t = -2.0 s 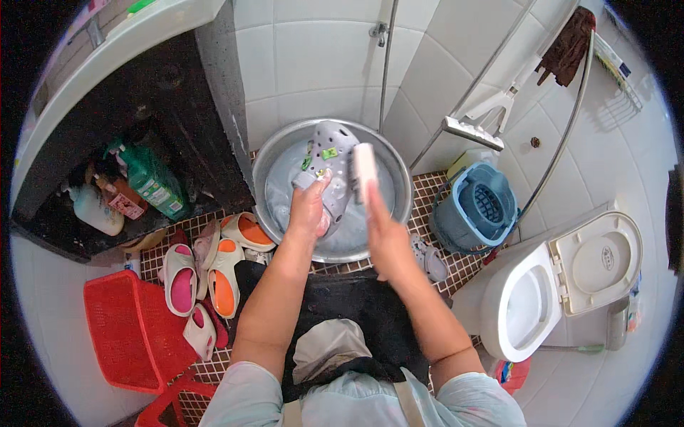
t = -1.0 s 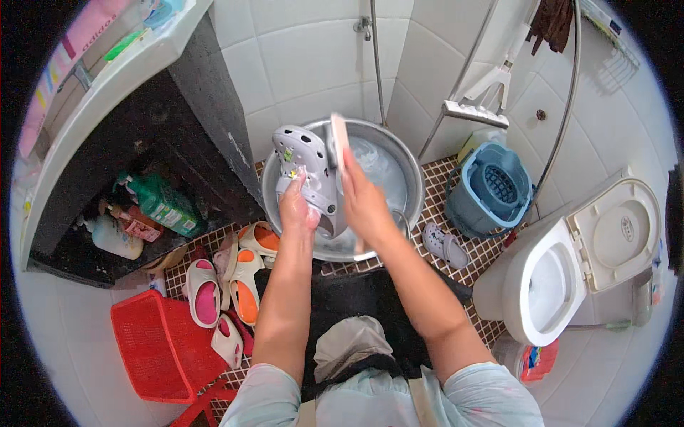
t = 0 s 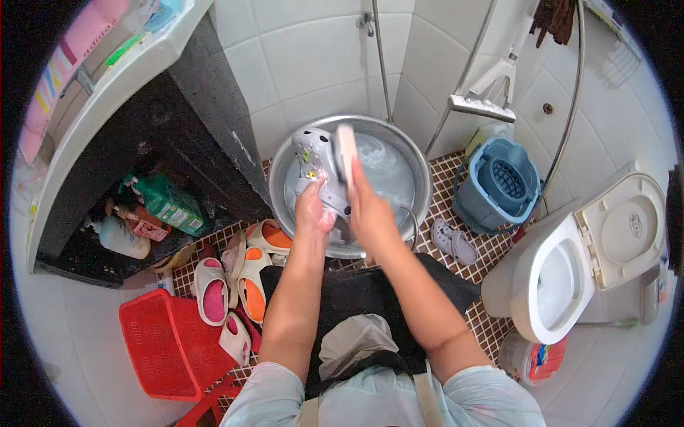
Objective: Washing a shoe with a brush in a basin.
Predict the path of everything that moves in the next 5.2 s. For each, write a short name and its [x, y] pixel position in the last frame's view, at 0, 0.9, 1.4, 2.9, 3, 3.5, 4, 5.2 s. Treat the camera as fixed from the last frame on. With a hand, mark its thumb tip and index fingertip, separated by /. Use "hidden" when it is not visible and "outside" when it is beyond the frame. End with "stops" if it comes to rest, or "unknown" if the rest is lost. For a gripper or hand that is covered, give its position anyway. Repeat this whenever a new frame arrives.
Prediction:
lavender clog with charms: [321, 176] [326, 169] [344, 184] [361, 187] [363, 195] [353, 185] [356, 182] [310, 182]
long-handled scrub brush with dark bristles: [348, 171] [354, 172] [371, 148] [413, 154] [409, 160] [400, 172] [386, 173] [341, 175]
left hand: [320, 174]/[326, 164] [323, 174]/[327, 161] [345, 181]/[341, 164] [345, 201]/[353, 182] [348, 207]/[357, 186] [352, 202]/[337, 175] [363, 207]/[343, 169] [327, 187]/[321, 175]
right hand: [354, 194]/[357, 169] [360, 196]/[361, 165] [375, 162]/[377, 137] [413, 159]/[418, 135] [398, 169]/[408, 149] [377, 181]/[396, 167] [366, 184]/[368, 182] [358, 190]/[351, 161]

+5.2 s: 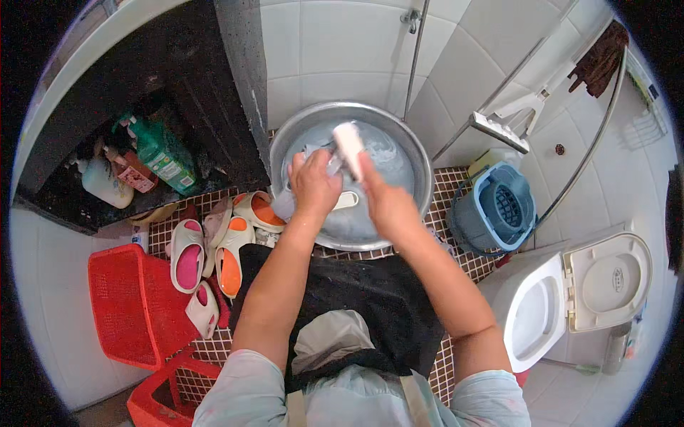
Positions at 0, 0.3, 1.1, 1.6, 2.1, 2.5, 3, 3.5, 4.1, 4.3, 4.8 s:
lavender clog with charms: [318, 162] [309, 162] [318, 162] [349, 157] [324, 152] [342, 157] [362, 158] [355, 165] [340, 158] [320, 148] [308, 142]
long-handled scrub brush with dark bristles: [355, 162] [349, 170] [361, 163] [405, 146] [359, 183] [380, 165] [395, 157] [395, 162] [384, 161] [352, 173] [348, 177]
left hand: [335, 171]/[332, 158] [332, 170]/[328, 158] [337, 176]/[337, 161] [353, 179]/[355, 163] [338, 179]/[343, 163] [348, 180]/[351, 166] [348, 187]/[348, 175] [357, 184]/[332, 144] [350, 179]/[333, 154] [346, 173]/[338, 157] [338, 169]/[332, 152]
right hand: [370, 182]/[369, 150] [363, 196]/[360, 164] [372, 194]/[374, 160] [399, 172]/[405, 142] [376, 216]/[375, 176] [388, 193]/[389, 166] [397, 167]/[396, 148] [393, 171]/[400, 146] [381, 187]/[396, 150] [358, 208]/[359, 170] [357, 210]/[359, 173]

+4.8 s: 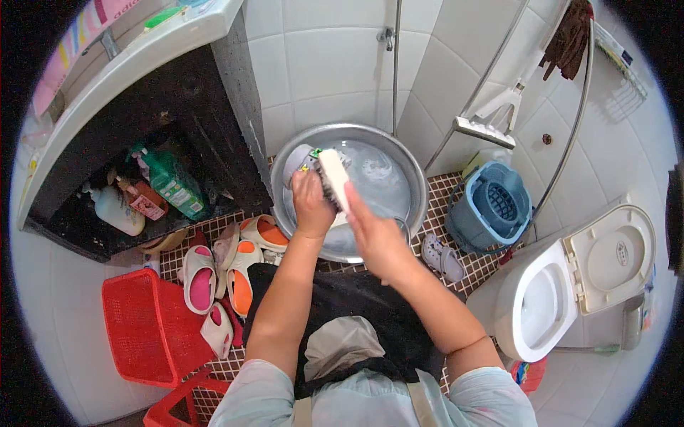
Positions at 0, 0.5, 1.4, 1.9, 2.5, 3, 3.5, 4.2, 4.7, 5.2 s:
lavender clog with charms: [303, 163] [332, 165] [325, 163] [331, 164] [343, 162] [359, 163] [348, 165] [314, 159] [308, 162] [320, 162]
long-handled scrub brush with dark bristles: [341, 190] [373, 168] [361, 178] [373, 172] [383, 181] [385, 212] [381, 171] [393, 189] [372, 199] [398, 167]
left hand: [333, 185]/[326, 170] [341, 188]/[340, 171] [328, 187]/[327, 171] [335, 188]/[335, 174] [345, 188]/[338, 172] [360, 207]/[353, 186] [347, 189]/[348, 176] [343, 183]/[321, 170] [347, 189]/[320, 174] [356, 189]/[337, 173]
right hand: [352, 218]/[351, 185] [376, 188]/[381, 158] [364, 205]/[372, 170] [372, 209]/[378, 174] [383, 181]/[388, 161] [381, 161]/[367, 163] [382, 175]/[374, 161] [391, 200]/[401, 179] [371, 222]/[378, 194] [395, 176]/[403, 155]

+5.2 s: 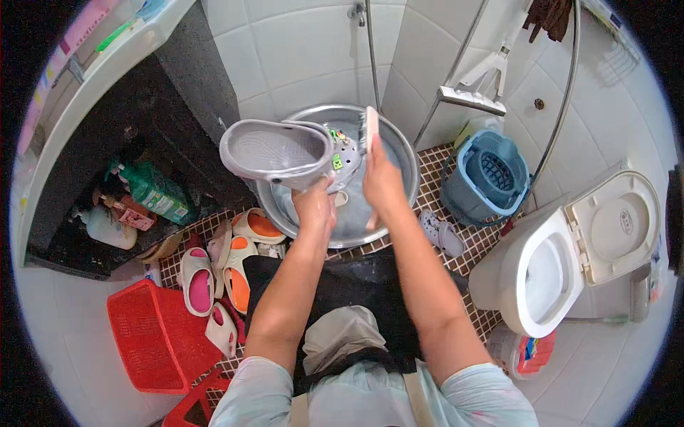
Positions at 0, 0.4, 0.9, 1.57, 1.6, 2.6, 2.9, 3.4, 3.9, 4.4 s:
lavender clog with charms: [291, 154] [291, 156] [299, 148] [316, 151] [317, 151] [308, 175] [305, 179] [319, 176] [317, 174] [333, 164]
long-handled scrub brush with dark bristles: [372, 147] [365, 138] [386, 157] [374, 171] [376, 171] [330, 198] [335, 176] [331, 155] [336, 147] [328, 181]
left hand: [332, 176]/[310, 162] [331, 179]/[313, 163] [321, 173]/[312, 155] [321, 191]/[331, 171] [323, 193]/[330, 173] [328, 195]/[325, 179] [326, 194]/[320, 185] [339, 192]/[334, 186] [330, 185]/[324, 183] [329, 184]/[323, 179]
right hand: [370, 157]/[376, 134] [363, 157]/[370, 130] [388, 166]/[396, 140] [350, 186]/[370, 154] [345, 187]/[367, 153] [354, 230]/[345, 195] [358, 205]/[347, 169] [351, 193]/[336, 159] [350, 168]/[346, 135] [344, 208]/[335, 171]

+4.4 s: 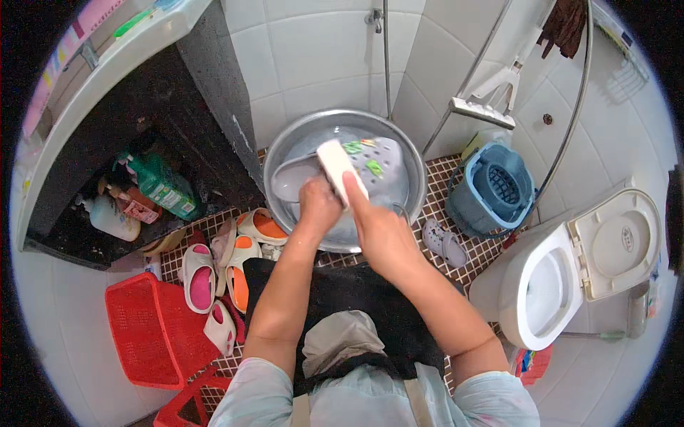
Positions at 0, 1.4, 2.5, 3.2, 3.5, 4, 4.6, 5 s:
lavender clog with charms: [351, 165] [347, 165] [342, 181] [329, 163] [324, 167] [335, 161] [326, 165] [330, 160]
long-handled scrub brush with dark bristles: [346, 181] [423, 135] [423, 165] [343, 147] [342, 162] [356, 141] [341, 163] [348, 148]
left hand: [346, 185]/[340, 179] [352, 185]/[346, 176] [356, 209]/[362, 173] [365, 192]/[357, 194] [372, 200]/[365, 195] [368, 199]/[361, 190] [367, 195]/[361, 186] [372, 193]/[366, 188]
right hand: [360, 210]/[354, 172] [417, 148]/[434, 118] [394, 194]/[418, 154] [376, 186]/[353, 147] [373, 195]/[350, 158] [381, 170]/[356, 129] [372, 195]/[345, 157] [369, 172]/[353, 139]

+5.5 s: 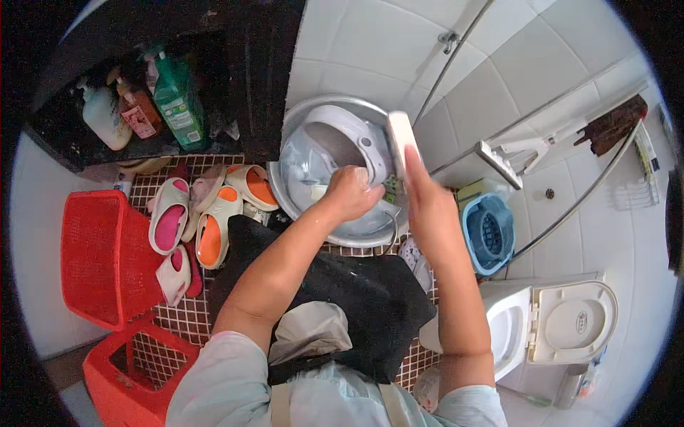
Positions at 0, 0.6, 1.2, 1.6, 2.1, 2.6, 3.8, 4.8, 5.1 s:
lavender clog with charms: [358, 144] [363, 145] [354, 141] [358, 140] [371, 159] [387, 174] [361, 158] [321, 147] [319, 147]
long-handled scrub brush with dark bristles: [405, 153] [394, 155] [387, 184] [384, 185] [413, 152] [439, 191] [424, 177] [361, 158] [362, 157]
left hand: [384, 184]/[377, 181] [385, 197]/[381, 188] [374, 190]/[372, 177] [378, 190]/[380, 179] [388, 207]/[398, 198] [377, 203]/[385, 190] [371, 172]/[377, 161] [351, 164]/[354, 147] [351, 168]/[350, 150]
right hand: [413, 183]/[411, 140] [402, 186]/[405, 148] [401, 228]/[397, 188] [392, 226]/[391, 186] [415, 177]/[418, 143] [441, 191]/[445, 174] [423, 181]/[431, 168] [360, 190]/[372, 153] [361, 190]/[373, 157]

